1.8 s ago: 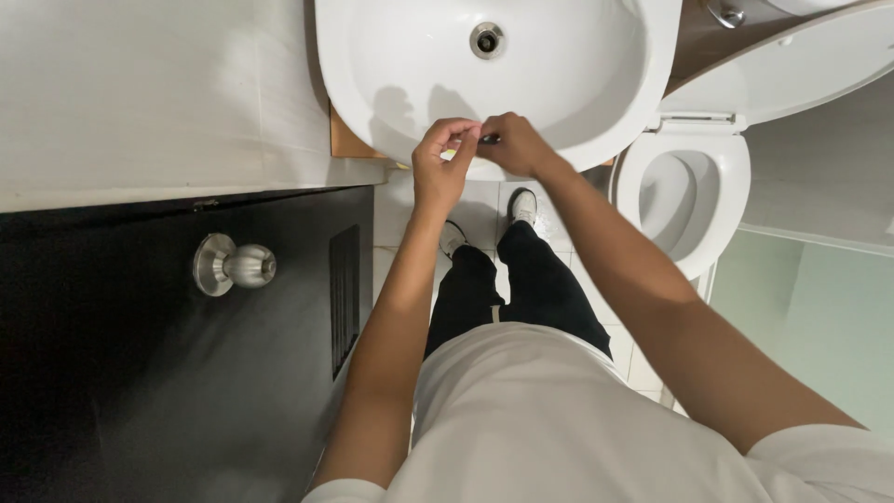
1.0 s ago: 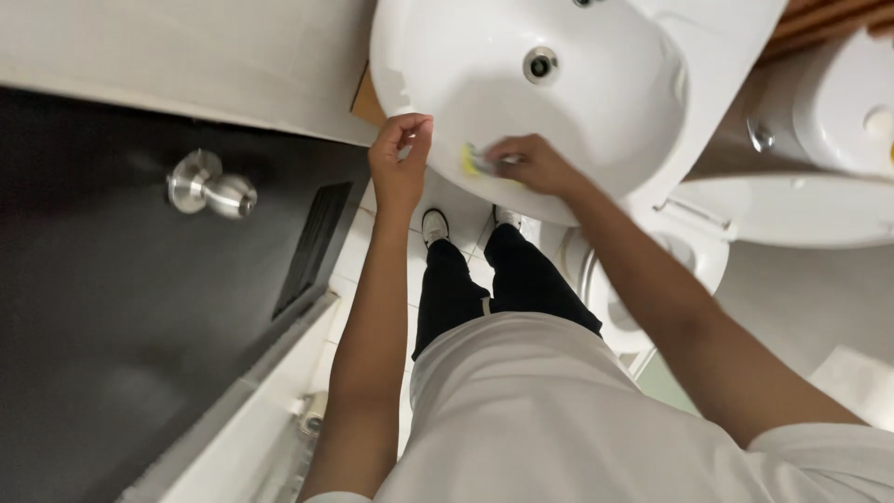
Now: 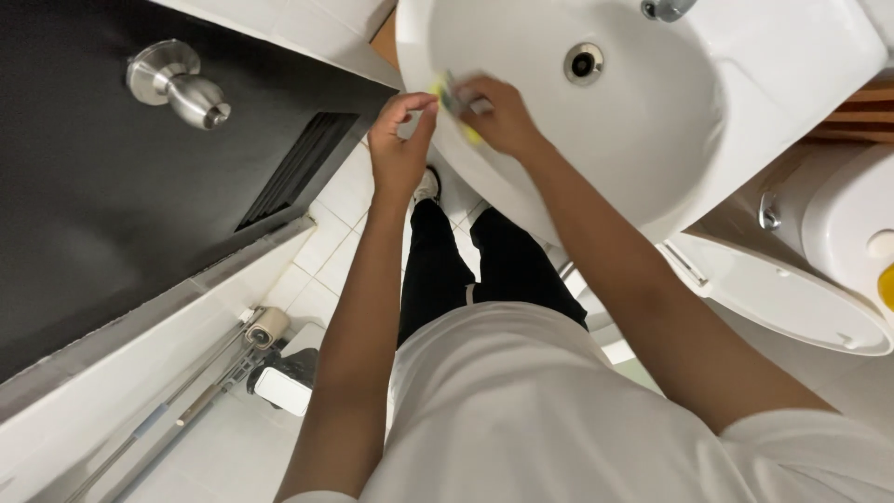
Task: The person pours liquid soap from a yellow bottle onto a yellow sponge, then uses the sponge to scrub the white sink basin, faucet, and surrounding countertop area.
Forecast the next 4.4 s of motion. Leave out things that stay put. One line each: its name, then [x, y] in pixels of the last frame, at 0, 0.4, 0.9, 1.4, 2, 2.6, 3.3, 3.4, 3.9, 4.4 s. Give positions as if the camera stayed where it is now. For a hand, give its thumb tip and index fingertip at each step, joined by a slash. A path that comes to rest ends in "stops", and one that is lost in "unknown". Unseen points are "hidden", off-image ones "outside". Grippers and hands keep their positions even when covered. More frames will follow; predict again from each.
yellow and green sponge: [455, 108] [492, 148] [482, 126] [494, 134] [448, 18] outside [478, 124] [529, 164] [557, 178] [555, 167]
left hand: [432, 109]/[435, 100] [436, 99]/[439, 92] [435, 94]/[433, 87] [428, 93]/[430, 88] [416, 78]/[419, 71] [437, 55]/[440, 46] [469, 64]/[476, 54] [474, 64]/[480, 57] [517, 87]/[525, 82] [533, 94]/[541, 89]
right hand: [456, 111]/[457, 105] [492, 146]/[482, 131] [482, 124]/[479, 104] [488, 121]/[489, 109] [460, 21]/outside outside [472, 105]/[477, 96] [522, 146]/[531, 141] [557, 165]/[561, 160] [558, 164]/[553, 145]

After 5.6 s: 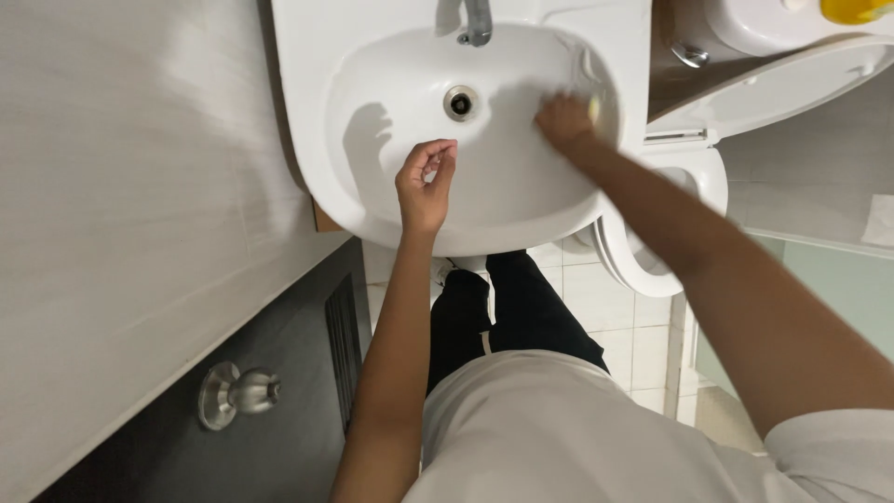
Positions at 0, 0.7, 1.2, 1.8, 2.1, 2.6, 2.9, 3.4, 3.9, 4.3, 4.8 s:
yellow and green sponge: [587, 110] [587, 164] [576, 66] [527, 169] [369, 152] [343, 102] [430, 67] [435, 202] [512, 157] [409, 122] [460, 187]
left hand: [451, 153]/[454, 145] [472, 151]/[476, 140] [460, 154]/[463, 148] [449, 158]/[448, 148] [403, 167]/[403, 158] [376, 180]/[376, 171] [361, 191]/[363, 183] [396, 157]/[394, 146] [380, 145]/[379, 135] [396, 161]/[394, 151] [397, 165]/[395, 154]
right hand: [540, 116]/[548, 108] [583, 162]/[588, 161] [570, 76]/[570, 73] [531, 165]/[524, 160] [377, 160]/[368, 145] [344, 105]/[355, 79] [441, 71]/[449, 53] [418, 206]/[417, 191] [509, 149]/[499, 141] [417, 141]/[410, 129] [453, 191]/[446, 184]

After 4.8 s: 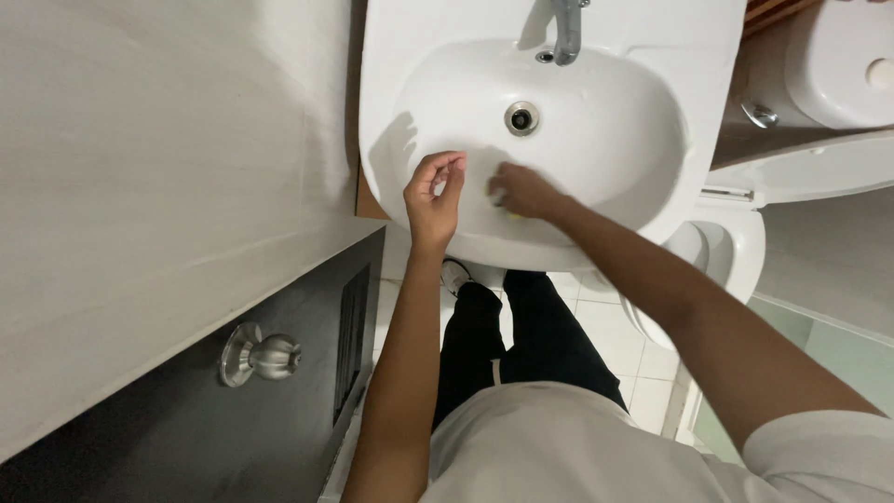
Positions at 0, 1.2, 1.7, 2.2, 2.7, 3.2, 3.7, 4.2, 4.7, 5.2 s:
yellow and green sponge: [504, 200] [577, 106] [452, 76] [523, 130] [580, 173] [486, 97] [494, 210] [399, 151] [436, 204] [453, 239]
left hand: [461, 164]/[462, 153] [474, 158]/[478, 150] [453, 167]/[457, 158] [511, 154]/[513, 143] [527, 143]/[531, 134] [461, 149]/[465, 141] [473, 146]/[475, 137] [420, 166]/[420, 158] [407, 169]/[404, 161] [450, 181]/[450, 171]
right hand: [497, 202]/[491, 193] [590, 123]/[579, 105] [445, 75]/[446, 73] [575, 161]/[579, 158] [578, 159]/[585, 164] [487, 104]/[482, 100] [484, 198]/[477, 190] [406, 167]/[398, 146] [444, 207]/[432, 194] [443, 234]/[439, 228]

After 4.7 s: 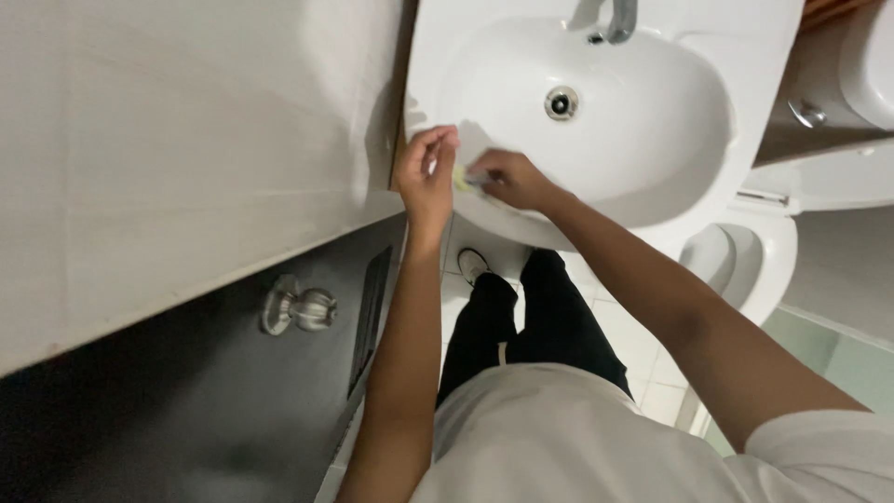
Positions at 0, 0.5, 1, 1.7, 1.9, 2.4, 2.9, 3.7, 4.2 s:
yellow and green sponge: [471, 182] [486, 216] [699, 161] [725, 87] [721, 8] outside [748, 41] outside outside
left hand: [452, 138]/[451, 129] [494, 151]/[495, 140] [586, 172]/[592, 163] [654, 119]/[655, 114] [644, 105]/[648, 98] [640, 79]/[640, 72] [641, 73]/[646, 66] [607, 89]/[611, 82] [576, 103]/[576, 95]
right hand: [479, 185]/[468, 171] [477, 210]/[474, 204] [692, 156]/[701, 152] [739, 114]/[723, 90] [743, 35]/[723, 8] outside/[674, 11] [761, 59]/[741, 40] [669, 16]/outside outside

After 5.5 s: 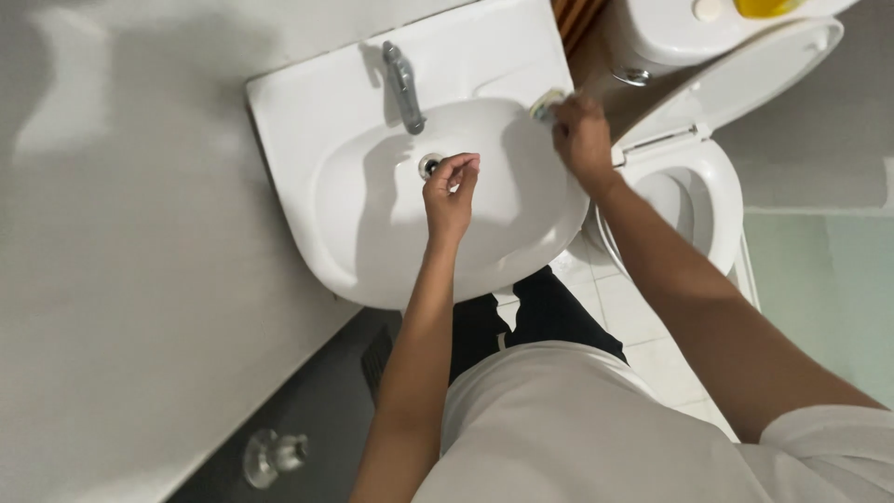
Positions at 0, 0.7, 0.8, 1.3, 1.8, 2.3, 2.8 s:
yellow and green sponge: [550, 108] [574, 118] [574, 126] [552, 206] [486, 263] [499, 243] [463, 256]
left hand: [474, 164]/[477, 159] [521, 167]/[526, 162] [520, 169]/[526, 163] [489, 170]/[494, 163] [427, 166]/[429, 162] [418, 193]/[414, 188] [432, 219]/[432, 214]
right hand: [564, 126]/[551, 112] [581, 135]/[578, 122] [579, 143]/[576, 130] [550, 204]/[552, 201] [488, 256]/[482, 256] [497, 234]/[495, 233] [460, 254]/[452, 247]

